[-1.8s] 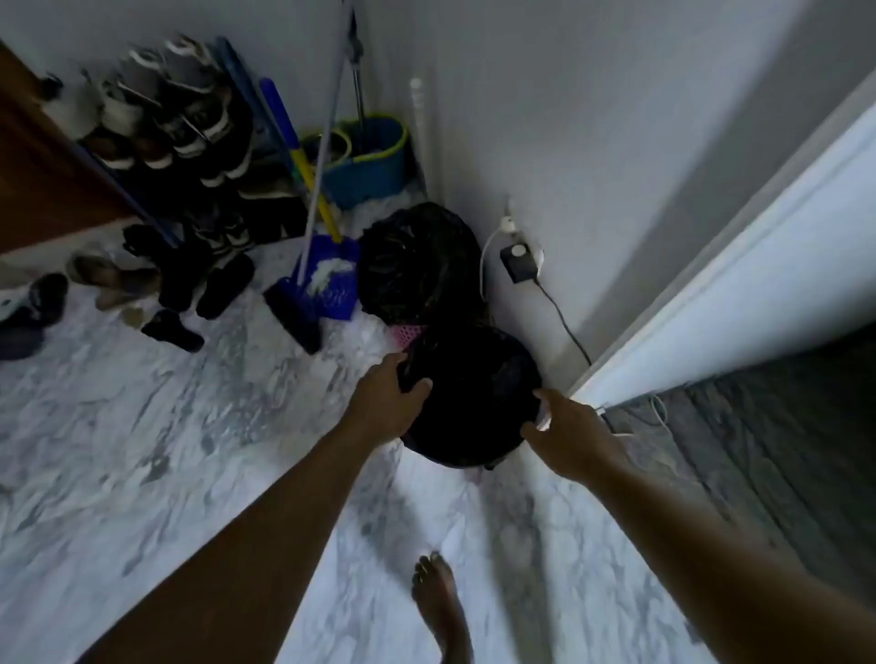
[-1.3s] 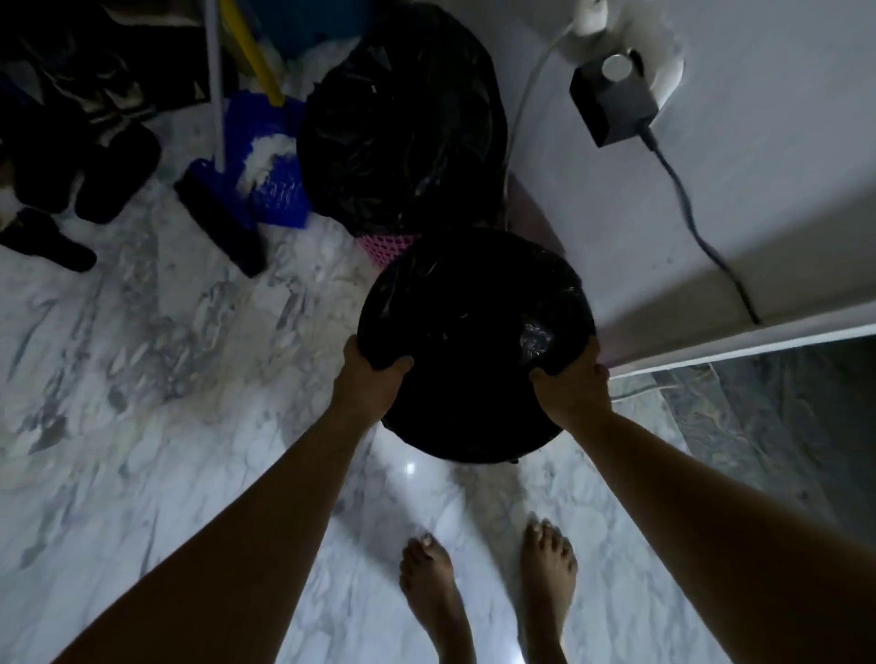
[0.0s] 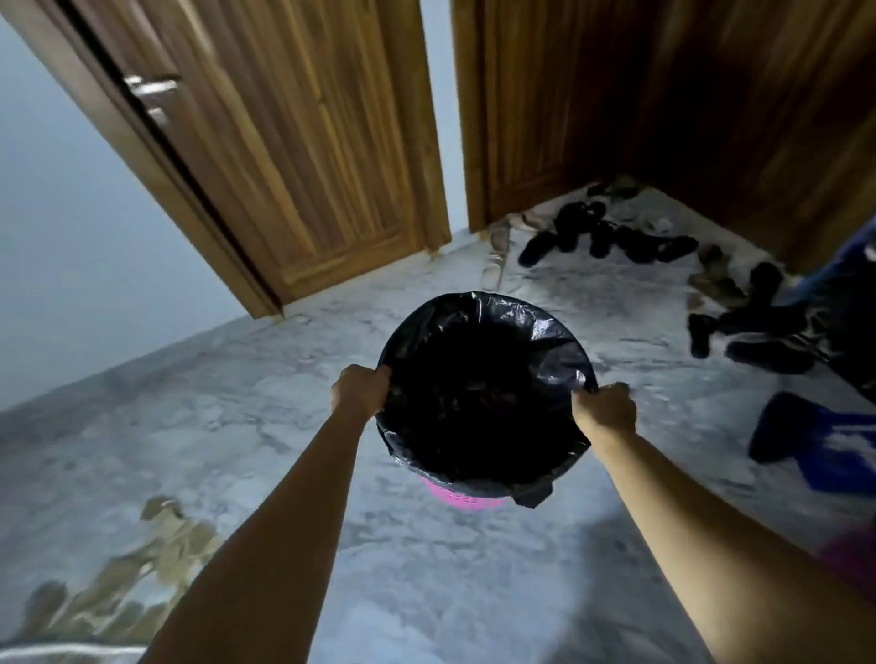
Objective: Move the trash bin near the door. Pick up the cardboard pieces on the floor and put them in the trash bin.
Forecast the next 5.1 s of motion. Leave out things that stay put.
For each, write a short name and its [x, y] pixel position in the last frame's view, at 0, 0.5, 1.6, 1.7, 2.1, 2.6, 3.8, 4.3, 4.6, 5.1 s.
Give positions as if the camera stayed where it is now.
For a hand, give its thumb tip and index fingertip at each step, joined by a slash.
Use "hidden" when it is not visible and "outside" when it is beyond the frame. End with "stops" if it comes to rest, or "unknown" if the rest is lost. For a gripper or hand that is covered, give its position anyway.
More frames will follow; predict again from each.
pink trash bin with black liner: [485, 400] [304, 395] [318, 387] stops
left hand: [383, 368]/[375, 392] [208, 384]/[208, 410] [276, 394]/[274, 405] [276, 393]/[268, 402] [231, 356]/[224, 363] [90, 446]/[74, 456] outside outside outside outside
right hand: [574, 377]/[606, 397] [371, 348]/[387, 354] [343, 376]/[364, 377] [342, 376]/[365, 367] [279, 341]/[290, 328] [154, 398]/[142, 378] outside outside outside outside

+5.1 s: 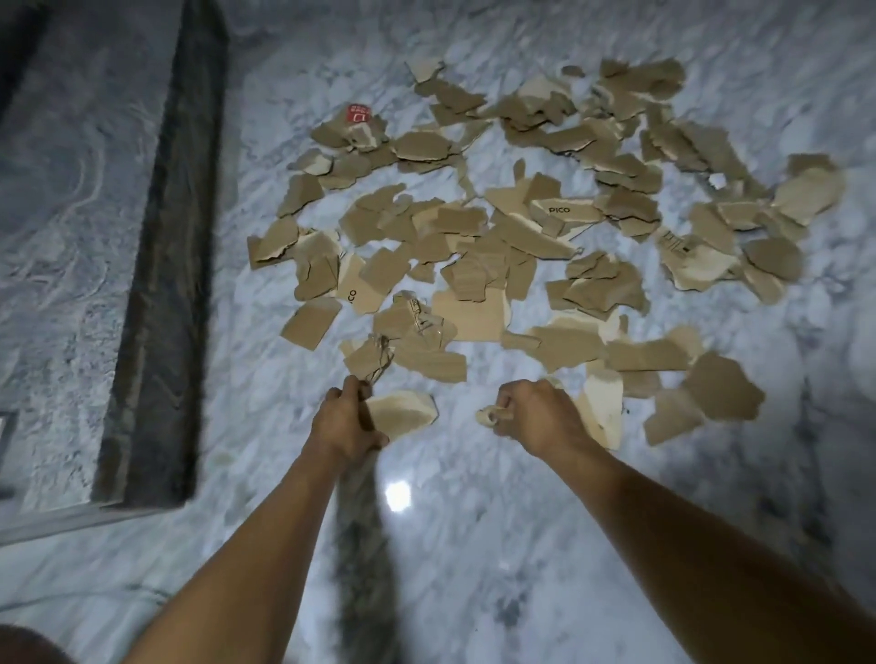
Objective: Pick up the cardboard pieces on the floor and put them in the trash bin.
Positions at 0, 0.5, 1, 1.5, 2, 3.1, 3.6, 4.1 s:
bunch of torn cardboard pieces: [398, 413] [530, 388] [546, 391] [543, 396] [670, 397] [764, 305] [623, 339] [625, 290]
bunch of torn cardboard pieces: [495, 416] [566, 421] [546, 424] [577, 420] [641, 453] [684, 411] [638, 384] [664, 374]
left hand: [386, 442]/[366, 397] [484, 415]/[486, 388] [494, 422]/[489, 411] [489, 420]/[483, 412] [595, 412]/[604, 377] [662, 331]/[655, 304] [549, 373]/[556, 329] [559, 332]/[563, 285]
right hand: [497, 429]/[504, 419] [573, 437]/[601, 400] [550, 417]/[627, 390] [599, 402]/[602, 374] [651, 438]/[705, 409] [717, 401]/[747, 381] [653, 369]/[679, 331] [674, 370]/[702, 340]

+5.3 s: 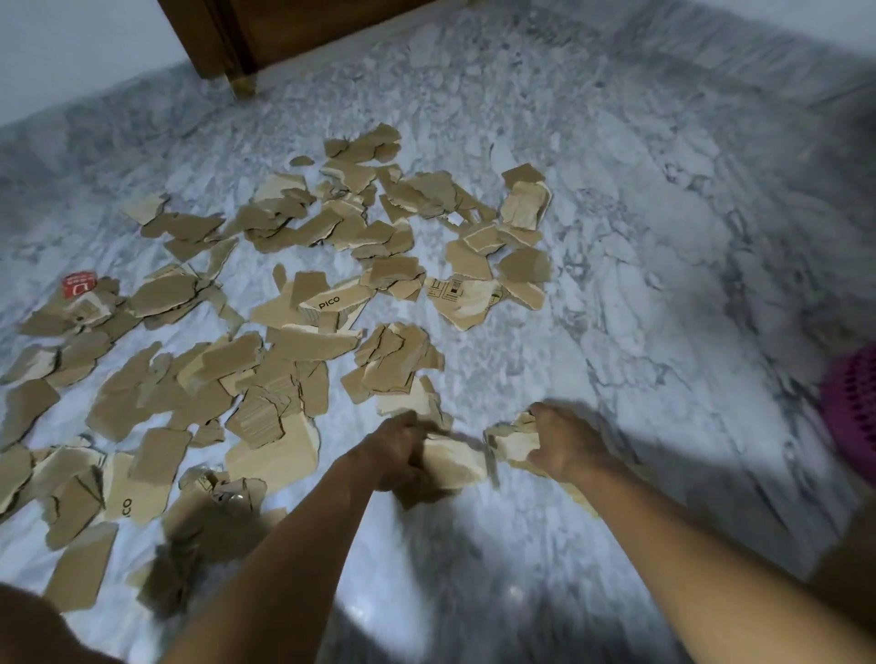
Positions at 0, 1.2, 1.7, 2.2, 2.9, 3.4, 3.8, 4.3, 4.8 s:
bunch of torn cardboard pieces: [443, 465] [436, 442] [366, 376] [329, 419] [410, 358] [349, 332] [323, 354] [301, 357] [313, 360]
bunch of torn cardboard pieces: [523, 446] [521, 443] [490, 417] [418, 447] [494, 430] [434, 481] [436, 471] [395, 402] [396, 399]
left hand: [431, 487]/[441, 431] [420, 441]/[430, 402] [361, 403]/[358, 372] [311, 443]/[326, 399] [404, 371]/[396, 333] [350, 341]/[336, 316] [321, 370]/[308, 334] [306, 373]/[293, 343] [310, 379]/[303, 345]
right hand: [534, 455]/[531, 419] [535, 457]/[536, 415] [474, 424]/[501, 394] [406, 449]/[422, 401] [496, 434]/[496, 397] [433, 492]/[434, 439] [419, 478]/[427, 428] [379, 410]/[394, 366] [380, 403]/[404, 362]

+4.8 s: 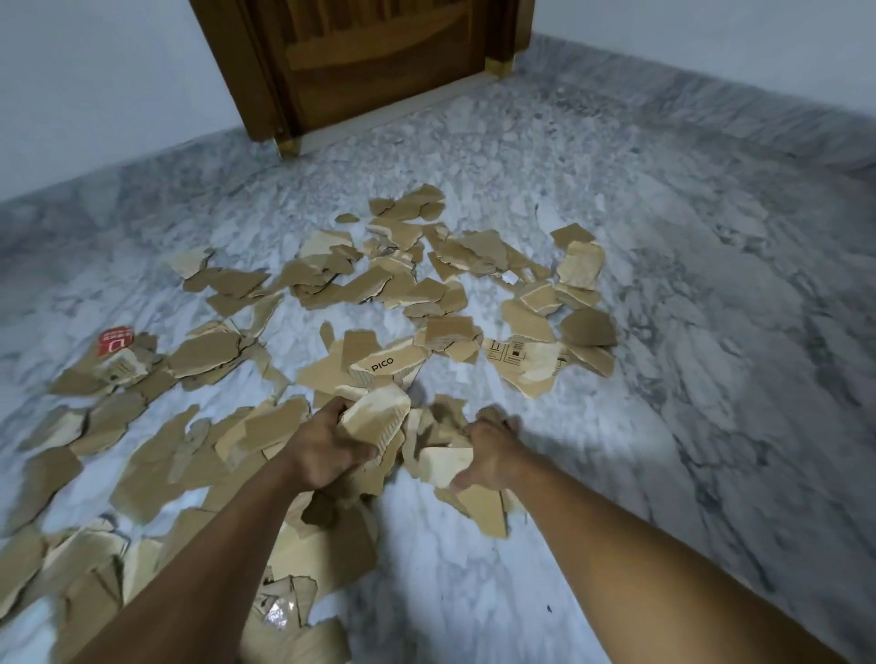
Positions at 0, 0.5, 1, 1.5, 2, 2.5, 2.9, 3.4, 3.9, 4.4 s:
bunch of torn cardboard pieces: [372, 431] [454, 452] [459, 461] [612, 414] outside outside outside hidden hidden hidden
bunch of torn cardboard pieces: [458, 476] [562, 473] [578, 495] [638, 409] outside outside outside hidden hidden hidden
bunch of small cardboard scraps: hidden hidden hidden hidden hidden hidden hidden [510, 396] [463, 401] [464, 394]
left hand: [374, 456]/[365, 415] [447, 469]/[440, 432] [447, 473]/[434, 440] [609, 425]/[605, 412] outside outside outside [614, 257]/[611, 254] [464, 410]/[468, 388] [470, 405]/[468, 401]
right hand: [447, 484]/[468, 433] [569, 491]/[567, 436] [576, 503]/[588, 463] [652, 397]/[636, 390] outside outside outside [706, 285]/[697, 281] [521, 379]/[522, 332] [517, 381]/[529, 326]

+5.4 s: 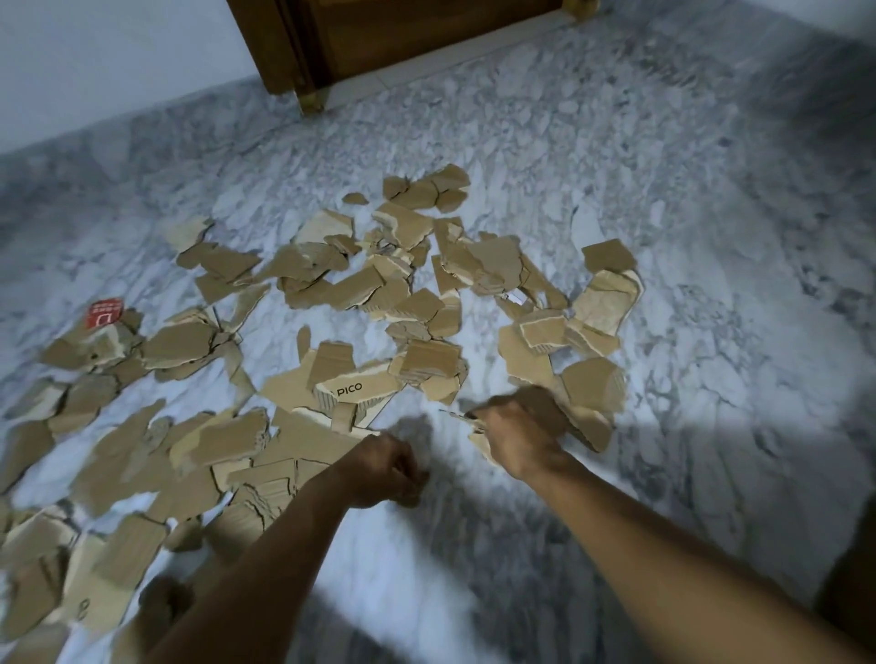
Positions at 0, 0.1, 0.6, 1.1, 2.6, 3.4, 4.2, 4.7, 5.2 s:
bunch of brown cardboard scraps: [479, 431] [479, 435] [509, 479] [532, 448] [627, 428] [615, 348] [659, 370] [657, 415] [660, 412]
bunch of small cardboard scraps: [409, 485] [412, 487] [416, 484] [433, 466] [552, 416] [551, 414] [543, 349] [608, 345] [622, 346]
left hand: [408, 493]/[411, 483] [415, 506]/[413, 494] [425, 505]/[411, 468] [439, 482]/[428, 473] [536, 439]/[539, 407] [534, 424]/[538, 404] [534, 370]/[529, 346] [597, 365]/[583, 339] [607, 361]/[596, 335]
right hand: [486, 432]/[473, 425] [490, 441]/[457, 420] [488, 486]/[476, 411] [505, 448]/[525, 400] [621, 431]/[631, 406] [612, 352]/[628, 338] [649, 372]/[660, 360] [640, 412]/[699, 358] [645, 417]/[710, 360]

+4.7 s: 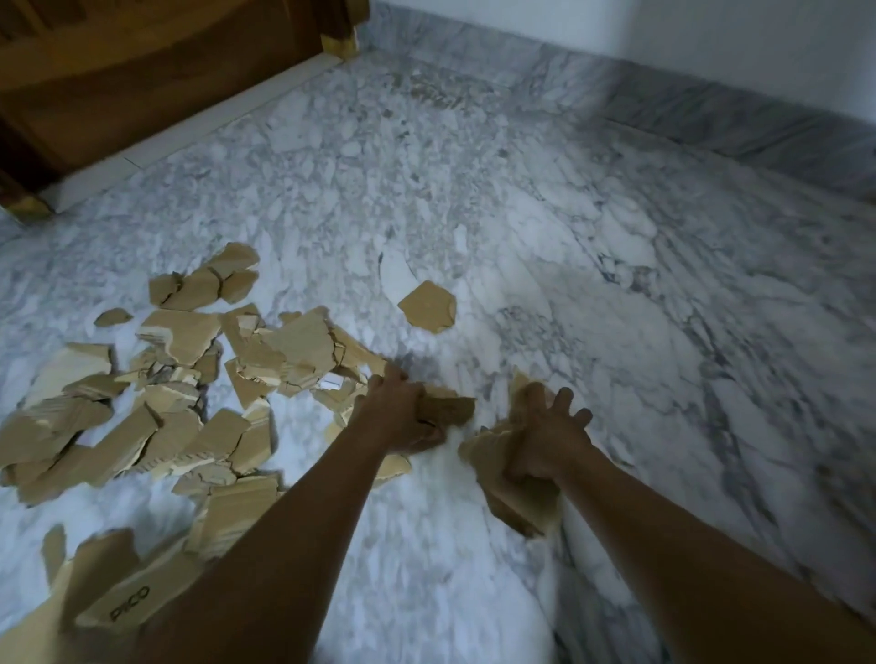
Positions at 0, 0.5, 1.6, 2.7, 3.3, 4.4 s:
bunch of brown cardboard scraps: [513, 468] [513, 467] [419, 318] [357, 465] [456, 403] [397, 393]
bunch of small cardboard scraps: [438, 413] [450, 409] [394, 410] [298, 392] [363, 405] [276, 370]
left hand: [438, 435]/[419, 407] [447, 426]/[430, 397] [384, 419]/[389, 374] [290, 414]/[285, 397] [355, 421]/[350, 402] [275, 407]/[279, 389]
right hand: [497, 471]/[535, 386] [501, 478]/[546, 385] [415, 320]/[434, 291] [345, 474]/[376, 406] [450, 411]/[455, 367] [391, 388]/[411, 361]

